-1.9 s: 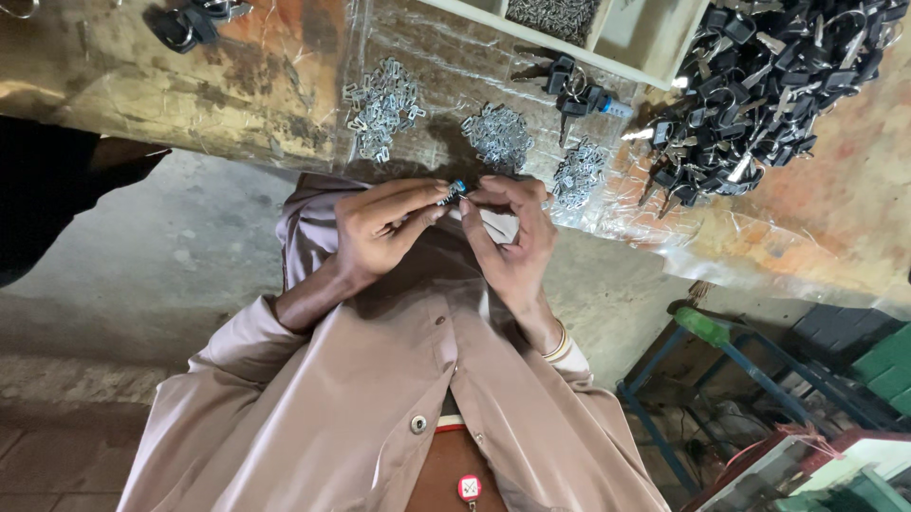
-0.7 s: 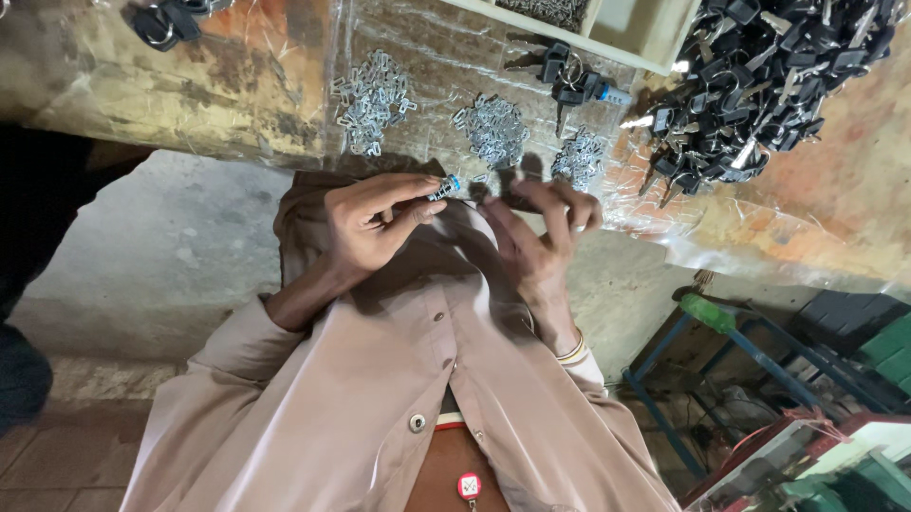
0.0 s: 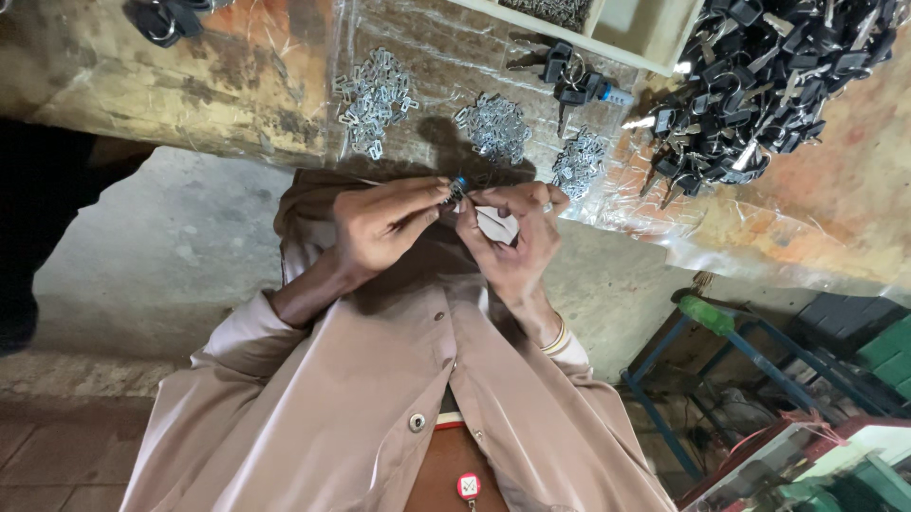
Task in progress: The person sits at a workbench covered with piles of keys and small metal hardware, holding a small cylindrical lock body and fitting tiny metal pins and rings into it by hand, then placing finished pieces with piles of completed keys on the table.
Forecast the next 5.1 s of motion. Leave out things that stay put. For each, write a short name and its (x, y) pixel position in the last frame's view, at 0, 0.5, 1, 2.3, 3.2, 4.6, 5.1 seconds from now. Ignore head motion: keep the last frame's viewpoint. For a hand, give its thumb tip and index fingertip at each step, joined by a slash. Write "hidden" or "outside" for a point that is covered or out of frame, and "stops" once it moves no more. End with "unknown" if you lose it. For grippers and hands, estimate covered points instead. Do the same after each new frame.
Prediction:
small lock cylinder with blue cap: (455, 192) (453, 204) (434, 184) (395, 164) (442, 179) (450, 187) (448, 192)
left hand: (437, 205)/(441, 186) (440, 216)/(440, 199) (425, 198)/(418, 178) (387, 182)/(376, 162) (431, 195)/(426, 172) (430, 206)/(436, 192) (435, 205)/(430, 185)
right hand: (466, 206)/(491, 195) (512, 205)/(542, 185) (504, 221)/(530, 200) (434, 157)/(432, 124) (457, 195)/(468, 185) (452, 215)/(462, 197) (511, 219)/(540, 200)

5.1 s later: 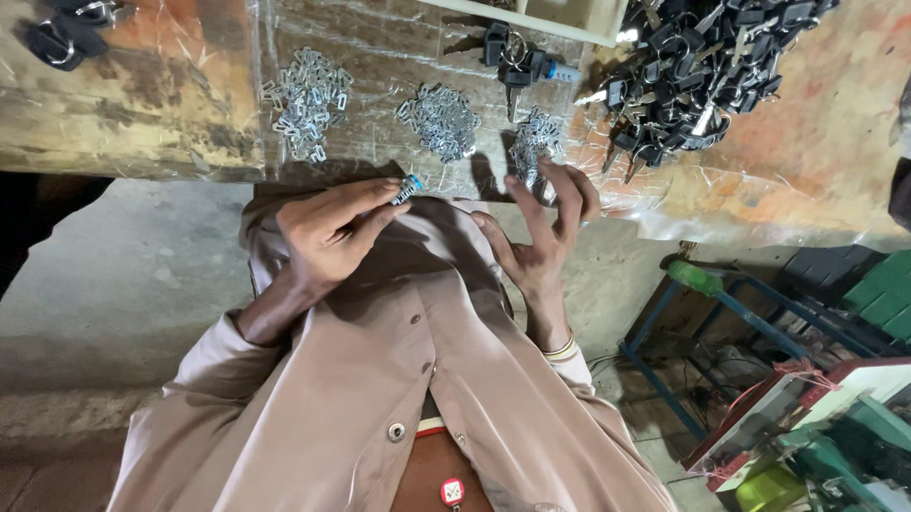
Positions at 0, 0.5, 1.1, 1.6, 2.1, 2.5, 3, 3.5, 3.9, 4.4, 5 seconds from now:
bunch of black keys with a blue lock cylinder: (518, 60) (518, 60) (518, 60) (532, 78) (490, 188) hidden hidden hidden hidden hidden hidden
left hand: (396, 203)/(387, 183) (400, 198)/(390, 177) (398, 217)/(402, 206) (410, 193)/(403, 167) (398, 170)/(404, 155) (405, 191)/(409, 177) (398, 172)/(378, 127) (390, 171)/(380, 133) (397, 176)/(392, 144) (392, 174)/(385, 147) (395, 190)/(397, 163)
right hand: (477, 209)/(503, 187) (435, 214)/(436, 202) (411, 222)/(428, 195) (491, 71)/(523, 54) (513, 173)/(511, 156) (448, 198)/(443, 177) unknown

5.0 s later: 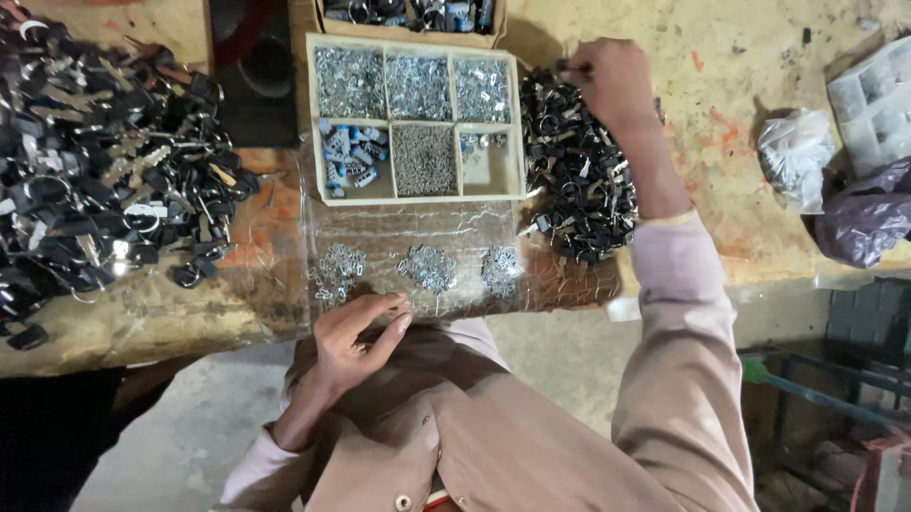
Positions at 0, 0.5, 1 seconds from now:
black-headed keys on a ring: (572, 70) (563, 194) (518, 252)
left hand: (402, 316)/(399, 295) (374, 253)/(370, 234) (358, 180)/(346, 164)
right hand: (550, 57)/(555, 48) (564, 175)/(564, 164) (524, 235)/(525, 218)

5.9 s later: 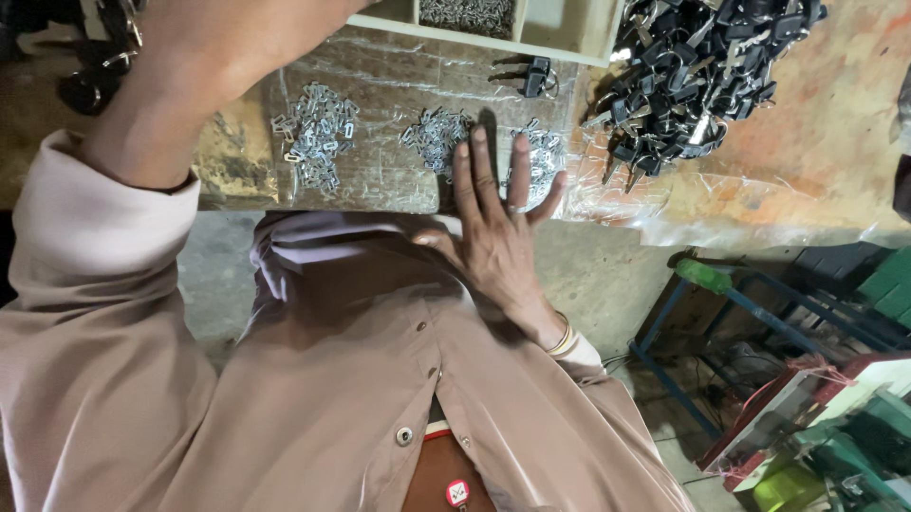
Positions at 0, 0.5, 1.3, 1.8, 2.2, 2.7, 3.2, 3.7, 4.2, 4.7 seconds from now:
right hand: (414, 237)/(467, 149) (419, 241)/(478, 161) outside outside outside outside outside outside outside outside

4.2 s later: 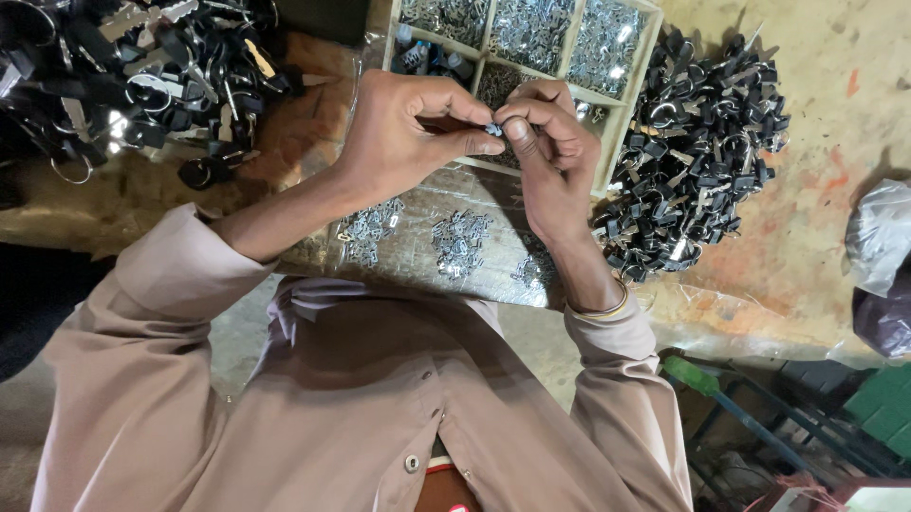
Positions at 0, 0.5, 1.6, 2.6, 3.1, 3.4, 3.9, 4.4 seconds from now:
right hand: (504, 125)/(502, 117) (502, 134)/(503, 117) (506, 125)/(510, 110) (531, 119)/(537, 115) (525, 112)/(535, 110) (517, 117)/(521, 113) (509, 120)/(520, 112) (508, 128)/(516, 115)

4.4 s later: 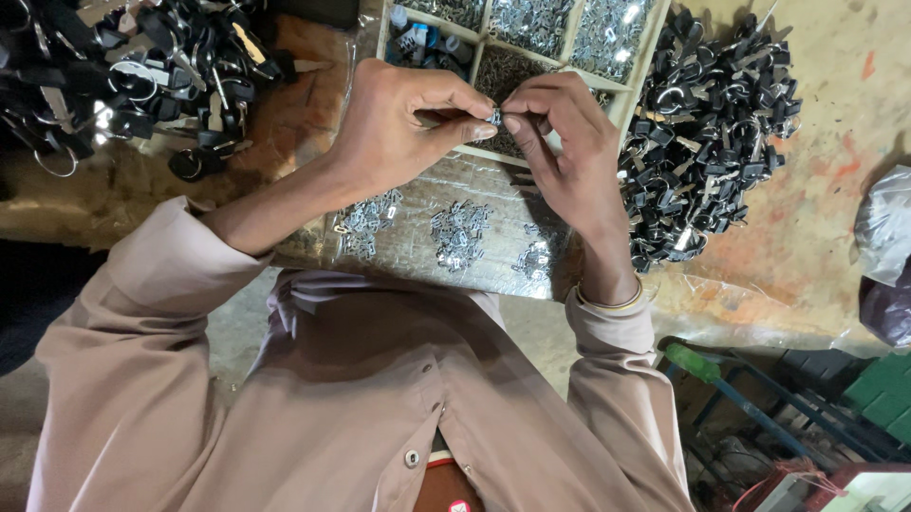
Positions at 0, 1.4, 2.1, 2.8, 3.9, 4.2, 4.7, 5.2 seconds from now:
small lock cylinder with blue cap: (494, 118) (494, 122) (498, 111) (489, 112) (407, 267) (408, 261) (412, 258) (416, 260)
left hand: (485, 125)/(486, 107) (483, 129)/(486, 113) (482, 121)/(486, 105) (466, 124)/(458, 106) (399, 277)/(393, 259) (403, 275)/(395, 256) (405, 272)/(401, 254) (405, 272)/(404, 256)
right hand: (509, 116)/(517, 102) (509, 128)/(509, 109) (534, 117)/(519, 82) (522, 211)/(534, 202) (453, 275)/(451, 267) (457, 266)/(448, 249) (434, 269)/(434, 254) (430, 267)/(441, 247)

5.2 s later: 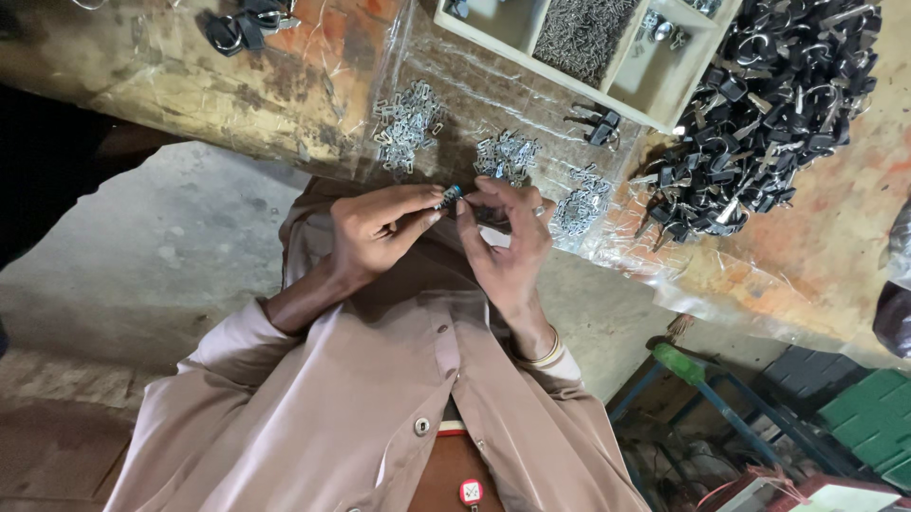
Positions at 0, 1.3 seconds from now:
left hand: (433, 211)/(436, 192) (449, 222)/(449, 201)
right hand: (461, 208)/(478, 185) (486, 223)/(485, 200)

